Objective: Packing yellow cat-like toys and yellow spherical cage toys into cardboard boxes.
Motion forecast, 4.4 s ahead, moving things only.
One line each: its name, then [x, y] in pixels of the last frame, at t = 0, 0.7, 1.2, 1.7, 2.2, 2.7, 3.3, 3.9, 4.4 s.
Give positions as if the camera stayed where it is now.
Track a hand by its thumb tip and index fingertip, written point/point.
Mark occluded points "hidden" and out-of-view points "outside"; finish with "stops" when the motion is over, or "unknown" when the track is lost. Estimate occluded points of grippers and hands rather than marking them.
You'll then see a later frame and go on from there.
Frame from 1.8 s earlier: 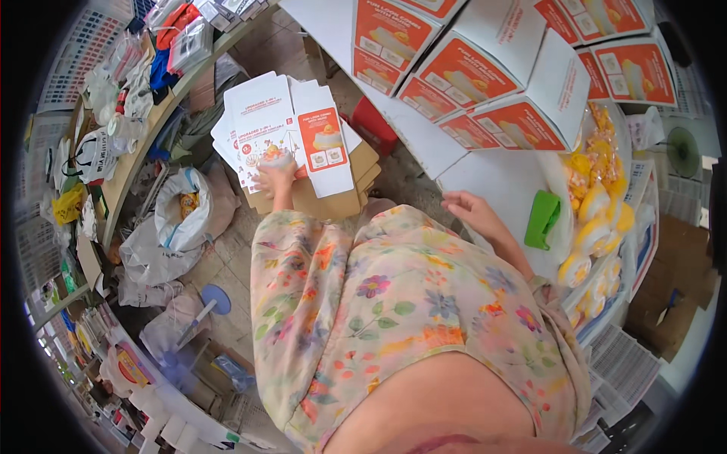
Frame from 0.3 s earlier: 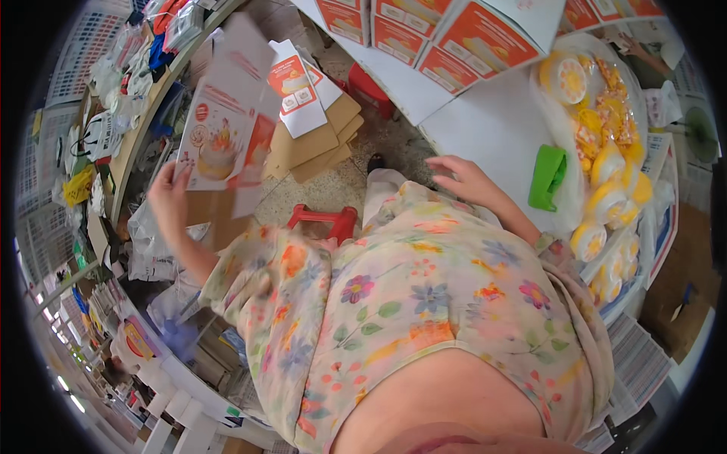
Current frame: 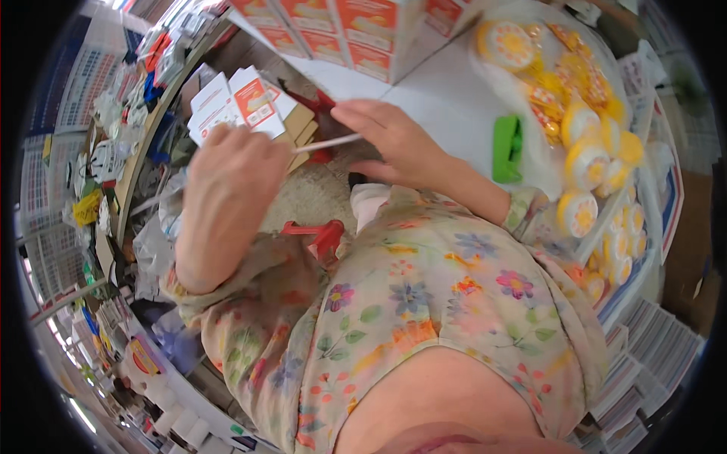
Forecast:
white and orange toy box: [318, 144] [448, 96] [452, 118] [450, 119] [456, 122] [459, 117] [460, 121] [459, 115] [470, 119]
left hand: [268, 165]/[269, 163] [363, 70]/[358, 59] [415, 103]/[405, 76] [405, 101]/[408, 83] [429, 161]/[432, 91] [435, 153]/[437, 93] [436, 164]/[457, 137] [459, 161]/[480, 141] [468, 156]/[482, 141]
right hand: [363, 143]/[349, 116] [526, 154]/[525, 136] [491, 151]/[508, 121] [486, 139]/[497, 109] [497, 137]/[500, 103] [491, 154]/[479, 127] [507, 136]/[511, 110] [508, 136]/[504, 118] [495, 158]/[494, 160]

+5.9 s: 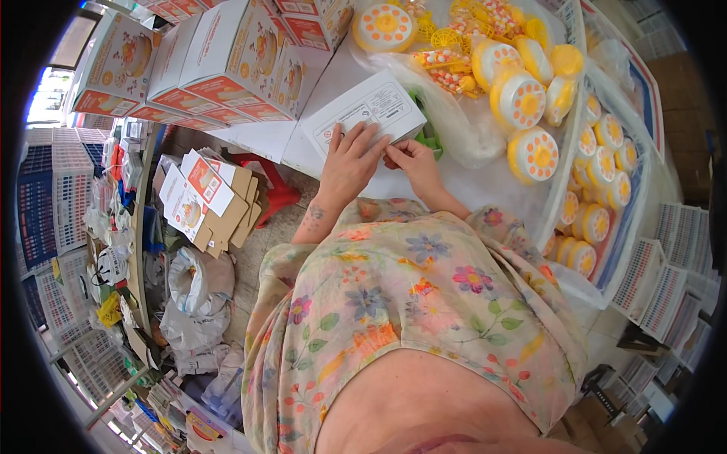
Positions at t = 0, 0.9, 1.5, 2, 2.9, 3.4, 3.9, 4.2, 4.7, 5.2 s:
white and orange toy box: [367, 118] [355, 119] [356, 117] [351, 117] [345, 124] [349, 123] [351, 143] [349, 143] [347, 142] [345, 128]
round yellow and white toy: [533, 155] [533, 155] [533, 155] [533, 152] [344, 134] [367, 124] stops
yellow spherical cage toy: hidden hidden [443, 40] [443, 40] [443, 40] [443, 40] [443, 40] [438, 42] [463, 75] [457, 78]
left hand: [372, 157]/[387, 137] [290, 143]/[274, 119] [299, 166]/[295, 158] [361, 171]/[365, 147] [366, 182]/[366, 156] [361, 179]/[363, 153] [364, 191]/[365, 165] [362, 191]/[363, 166] [361, 188]/[361, 165] [364, 179]/[354, 145]
right hand: [390, 148]/[389, 150] [425, 135]/[418, 115] [519, 165]/[516, 168] [541, 166]/[533, 161] [372, 151]/[350, 101] [425, 82]/[418, 74] [433, 44]/[448, 30] [441, 52]/[451, 34] [443, 55]/[439, 46] [442, 60]/[441, 54]

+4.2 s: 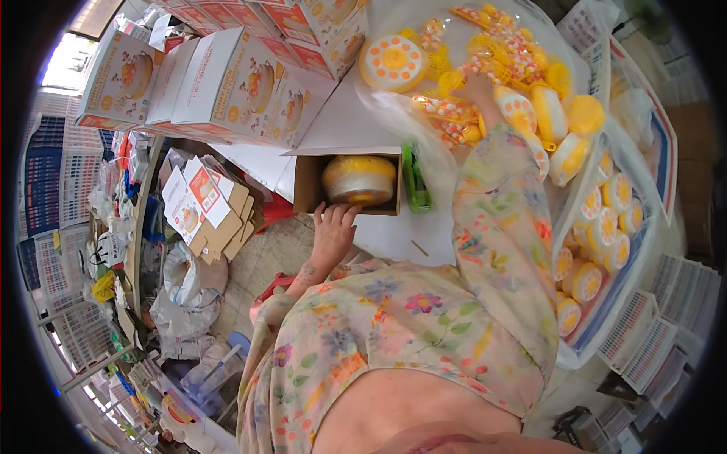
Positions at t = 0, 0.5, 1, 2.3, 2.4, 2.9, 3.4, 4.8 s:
white and orange toy box: [346, 180] [345, 180] [342, 169] [351, 165] [351, 165] [354, 163] [353, 172] [345, 160]
yellow spherical cage toy: [452, 83] [472, 123] [462, 132] [371, 234] [370, 235] [371, 233] [367, 242] [377, 213]
small yellow animal toy: hidden hidden [438, 63] [336, 201] [335, 202] [320, 194] [324, 201] hidden
left hand: [354, 229]/[356, 207] [353, 227]/[355, 206] [355, 221]/[348, 189] [351, 200]/[350, 169] [346, 204]/[346, 174] [323, 188]/[325, 173] [341, 174]/[339, 166] [358, 193]/[359, 157]
right hand: [456, 90]/[469, 71] [456, 96]/[453, 84] [452, 105]/[453, 97] [365, 197]/[353, 186] [366, 198]/[355, 185] [364, 198]/[366, 184] [361, 213]/[367, 195] [394, 168]/[388, 153]

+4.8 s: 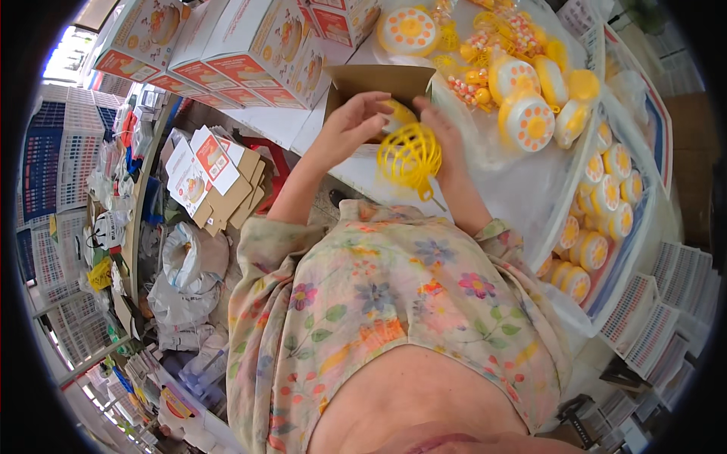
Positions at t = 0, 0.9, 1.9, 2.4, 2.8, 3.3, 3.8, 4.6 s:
white and orange toy box: [378, 104] [381, 114] [387, 110] [386, 112] [386, 112] [386, 112] [379, 124] [380, 128]
round yellow and white toy: [393, 117] [393, 117] [393, 117] [388, 115] [385, 114] [371, 113] [371, 113] hidden
yellow spherical cage toy: [409, 155] [386, 117] [401, 133] [396, 141] [402, 129] [398, 136] [399, 141] hidden
left hand: [391, 135]/[390, 104] [338, 115]/[318, 94] [345, 129]/[335, 108] [378, 126]/[386, 103] [384, 139]/[383, 107] [370, 111]/[376, 86] [342, 134]/[333, 124] [339, 139]/[340, 110]
right hand: [424, 114]/[416, 103] [387, 137]/[378, 99] [411, 129]/[396, 115] [404, 137]/[395, 117] [414, 145]/[405, 112] [411, 128]/[401, 105] [413, 124]/[428, 108] [417, 117]/[418, 100]

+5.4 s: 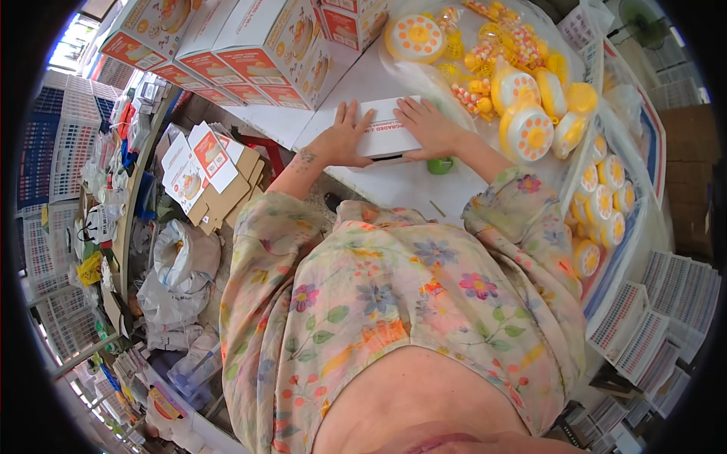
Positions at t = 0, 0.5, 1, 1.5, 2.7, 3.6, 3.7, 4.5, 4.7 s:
white and orange toy box: [384, 129] [380, 131] [380, 128] [384, 127] [383, 127] [384, 127] [383, 130] [295, 0] [193, 0]
left hand: [365, 164]/[369, 111] [370, 169]/[370, 121] [379, 162]/[388, 132] [390, 157]/[392, 133] [390, 156]/[393, 131] [381, 147]/[378, 121] [359, 131]/[347, 110] [290, 104]/[165, 54] [216, 21]/[138, 34]
right hand: [408, 156]/[399, 110] [404, 162]/[398, 122] [424, 149]/[430, 132] [446, 154]/[450, 154] [406, 165]/[407, 166] [403, 157]/[417, 153] [409, 154]/[427, 144] outside outside

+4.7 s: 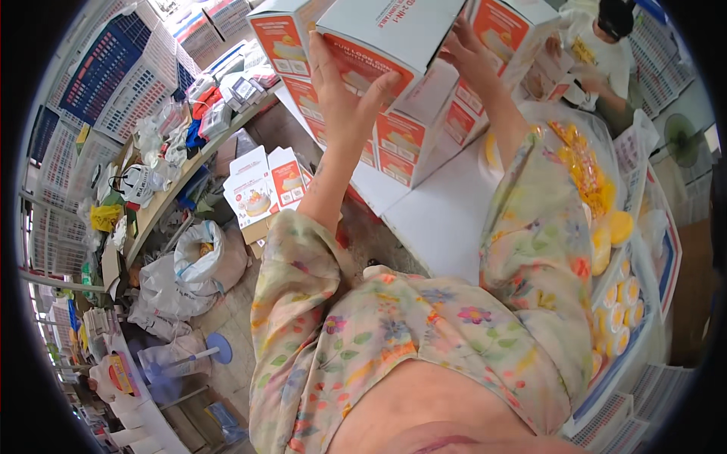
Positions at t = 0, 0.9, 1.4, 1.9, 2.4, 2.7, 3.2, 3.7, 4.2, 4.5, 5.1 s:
white and orange toy box: [386, 45] [331, 49] [331, 49] [331, 49] [331, 49] [331, 49] [331, 49] hidden hidden hidden hidden
white and orange toy box: [268, 191] [268, 191] [276, 200] [253, 213] [296, 235] [439, 227] [436, 176] [440, 194] [443, 196] [447, 211] [456, 218]
left hand: [405, 83]/[318, 38] [294, 223]/[278, 219] [309, 225]/[301, 233] [255, 253]/[253, 253] [254, 254]/[258, 238] [387, 223]/[399, 216] [382, 144]/[377, 129] [391, 212]/[390, 197] [414, 188]/[404, 166] [413, 198]/[416, 177] [423, 242]/[438, 198]
right hand: [446, 36]/[444, 16] [402, 207]/[385, 192] [385, 227]/[380, 218] [403, 240]/[395, 230] [413, 221]/[411, 185] [464, 224]/[456, 214] [484, 224]/[484, 209] [462, 225]/[483, 199] [466, 224]/[473, 201] [472, 217]/[482, 199] [473, 237]/[475, 203]

